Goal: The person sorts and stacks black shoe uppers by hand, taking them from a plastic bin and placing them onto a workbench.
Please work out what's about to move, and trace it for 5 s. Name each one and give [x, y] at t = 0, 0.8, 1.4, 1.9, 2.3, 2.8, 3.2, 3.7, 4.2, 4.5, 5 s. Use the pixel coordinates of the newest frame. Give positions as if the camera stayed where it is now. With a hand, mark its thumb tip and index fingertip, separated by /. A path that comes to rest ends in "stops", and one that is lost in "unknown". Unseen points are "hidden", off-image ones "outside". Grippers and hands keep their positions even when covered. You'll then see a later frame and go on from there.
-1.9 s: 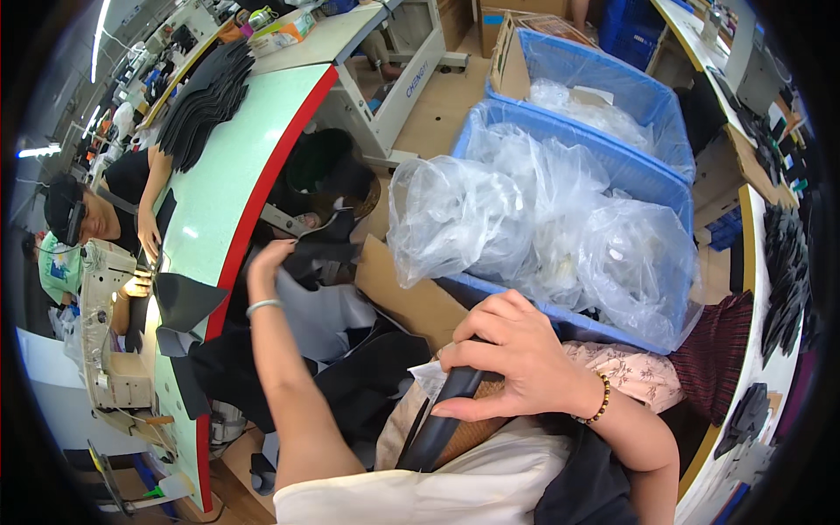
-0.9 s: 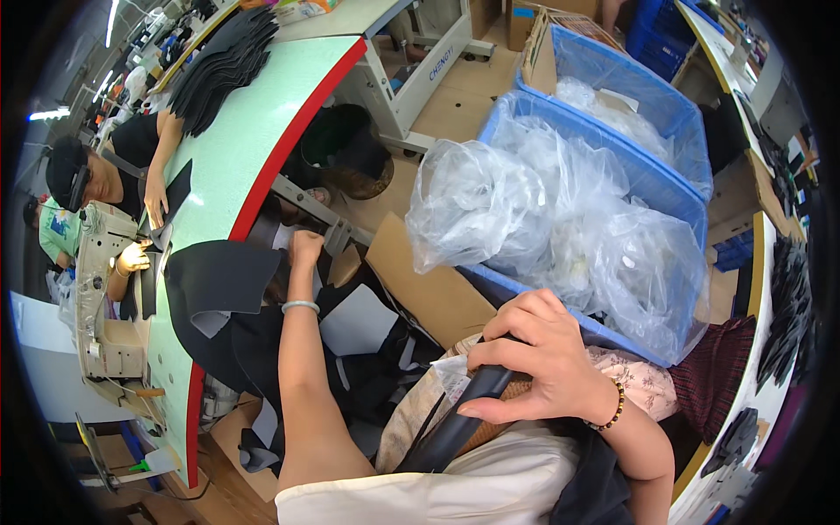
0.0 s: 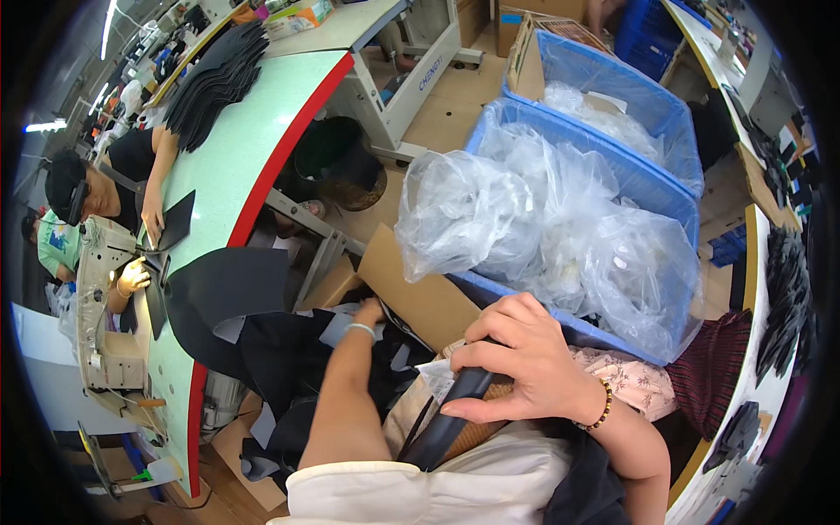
black and grey fabric panels: [304, 365] [336, 337] hidden hidden hidden hidden hidden hidden hidden hidden hidden
stack of black shoe uppers: hidden hidden [731, 448] [731, 448] [731, 448] [733, 444] [732, 440] [741, 413] [735, 442] [745, 440] [741, 418]
left hand: [392, 312]/[381, 298] [395, 261]/[387, 244] [476, 220]/[478, 225] [658, 132]/[590, 131] [745, 447]/[766, 420] [723, 450]/[748, 425] [728, 443]/[747, 423] [741, 426]/[756, 404] [719, 456]/[745, 431] [727, 456]/[758, 429] [739, 431]/[748, 420]
right hand: [449, 407]/[462, 370] [457, 381]/[473, 348] [420, 379]/[437, 342] [718, 438]/[724, 433] [735, 468]/[741, 467] [731, 460]/[731, 458] [731, 455]/[726, 462] [734, 460]/[728, 461] [737, 464]/[732, 469] [741, 449]/[743, 456] [736, 452]/[737, 461]

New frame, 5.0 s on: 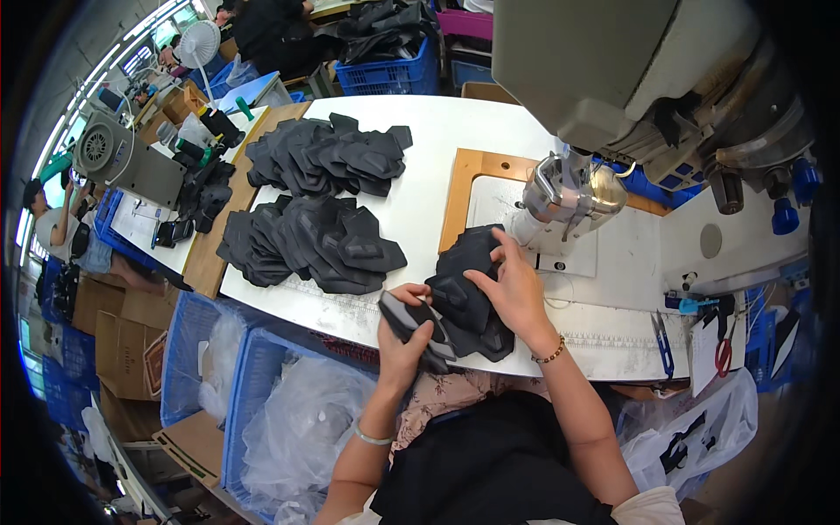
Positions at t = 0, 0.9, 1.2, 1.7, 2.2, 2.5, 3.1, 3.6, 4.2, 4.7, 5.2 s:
stack of black shoe uppers: [415, 328] [436, 313] [398, 336] [380, 336] [388, 344] [403, 334] [323, 349] [306, 367] [336, 340] [365, 326] [427, 322]
left hand: [432, 326]/[419, 302] [455, 324]/[416, 270] [431, 349]/[403, 312] [378, 332]/[386, 299] [389, 335]/[395, 294] [418, 317]/[398, 281] [305, 348]/[320, 311] [282, 365]/[306, 329] [327, 327]/[333, 308] [388, 324]/[356, 293] [450, 324]/[425, 261]
right hand: [474, 271]/[492, 246] [461, 289]/[468, 278] [413, 365]/[410, 353] [483, 267]/[492, 239] [463, 258]/[468, 243] [436, 270]/[434, 245] [471, 350]/[455, 308] [426, 243]/[442, 253] [374, 231]/[381, 228] [386, 286]/[388, 257] [464, 272]/[445, 269]

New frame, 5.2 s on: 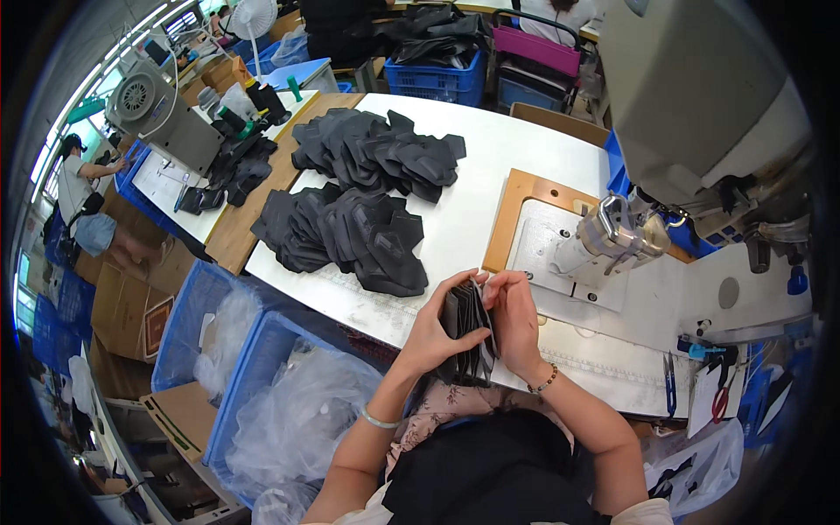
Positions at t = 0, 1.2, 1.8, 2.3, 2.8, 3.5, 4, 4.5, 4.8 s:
stack of black shoe uppers: [467, 331] [515, 299] [501, 300] [513, 293] [527, 298] stops
stack of black shoe uppers: hidden hidden hidden hidden [389, 253] [388, 240] [386, 227] [410, 235] [416, 229]
left hand: [488, 336]/[472, 271] [505, 315]/[483, 255] [484, 316]/[475, 263] [512, 308]/[482, 276] [519, 317]/[488, 275] [369, 246]/[356, 239] [380, 258]/[369, 246] [378, 251]/[357, 228] [390, 253]/[366, 227]
right hand: [513, 287]/[493, 282] [538, 281]/[524, 272] [516, 276]/[501, 278] [515, 340]/[534, 287] [534, 347]/[564, 297] [389, 270]/[405, 226] [385, 244]/[410, 209] [399, 239]/[406, 219] [393, 233]/[417, 219]

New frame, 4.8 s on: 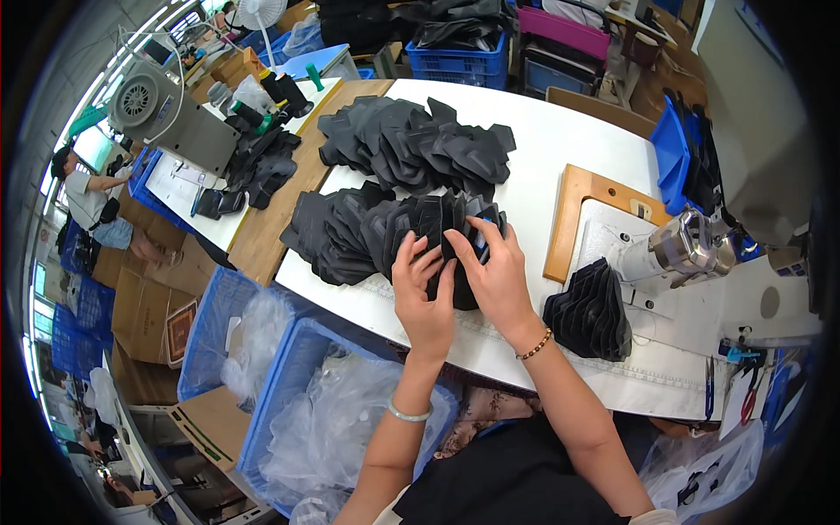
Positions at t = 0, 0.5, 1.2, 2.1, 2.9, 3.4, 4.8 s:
stack of black shoe uppers: [475, 236] [507, 227] [478, 264] [488, 253] [493, 240] [496, 245] [511, 278]
left hand: [446, 263]/[420, 236] [448, 285]/[411, 269] [463, 293]/[443, 268] [442, 278]/[417, 269] [469, 296]/[463, 273] [432, 268]/[400, 256] [493, 289]/[472, 268]
right hand: [450, 242]/[473, 223] [498, 243]/[513, 226] [473, 301]/[486, 241] [474, 281]/[499, 238] [476, 262]/[516, 226] [479, 265]/[514, 230] [499, 305]/[532, 248]

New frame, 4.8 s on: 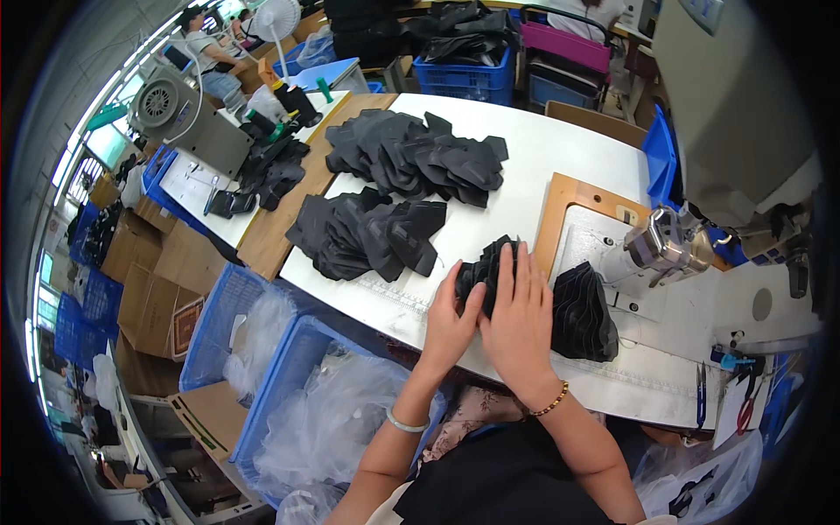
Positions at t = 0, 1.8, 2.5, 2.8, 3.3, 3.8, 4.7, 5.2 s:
stack of black shoe uppers: [404, 236] [410, 236] [415, 238] [413, 236] [415, 237] [416, 244] [407, 249] [411, 256]
left hand: [478, 288]/[461, 269] [394, 264]/[377, 251] [369, 231]/[333, 217] [374, 235]/[336, 213] [389, 245]/[383, 235] [361, 243]/[333, 234] [381, 257]/[361, 237] [367, 248]/[340, 237]
right hand: [482, 302]/[510, 248] [440, 239]/[412, 220] [435, 234]/[406, 218] [435, 237]/[403, 217] [449, 244]/[423, 229] [443, 233]/[408, 221] [443, 243]/[409, 235] [441, 241]/[402, 236]

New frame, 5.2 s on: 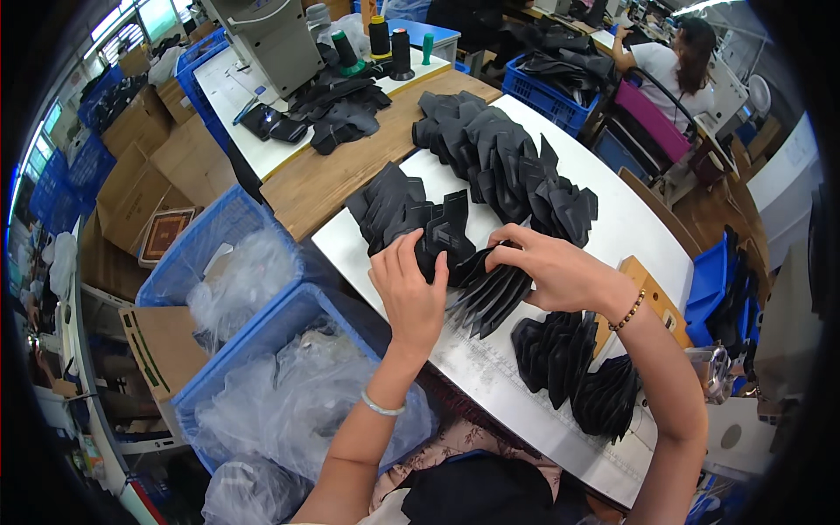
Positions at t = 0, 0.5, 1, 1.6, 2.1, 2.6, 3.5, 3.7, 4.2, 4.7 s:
stack of black shoe uppers: [492, 289] [500, 286] [500, 294] [506, 289] [510, 293] [514, 280] [492, 307] stops
left hand: [440, 256]/[418, 232] [473, 277]/[475, 260] [416, 271]/[394, 257] [429, 270]/[396, 256] [433, 278]/[422, 259] [450, 268]/[420, 246] [405, 269]/[377, 256] [407, 272]/[383, 257] [393, 241]/[367, 220] [400, 229]/[363, 191]
right hand: [530, 287]/[497, 267] [537, 279]/[506, 247] [536, 304]/[500, 258] [536, 298]/[513, 253] [542, 299]/[522, 259] [554, 279]/[526, 259] [460, 257]/[433, 244] [456, 254]/[433, 242] [468, 252]/[455, 247] [470, 246]/[451, 245]

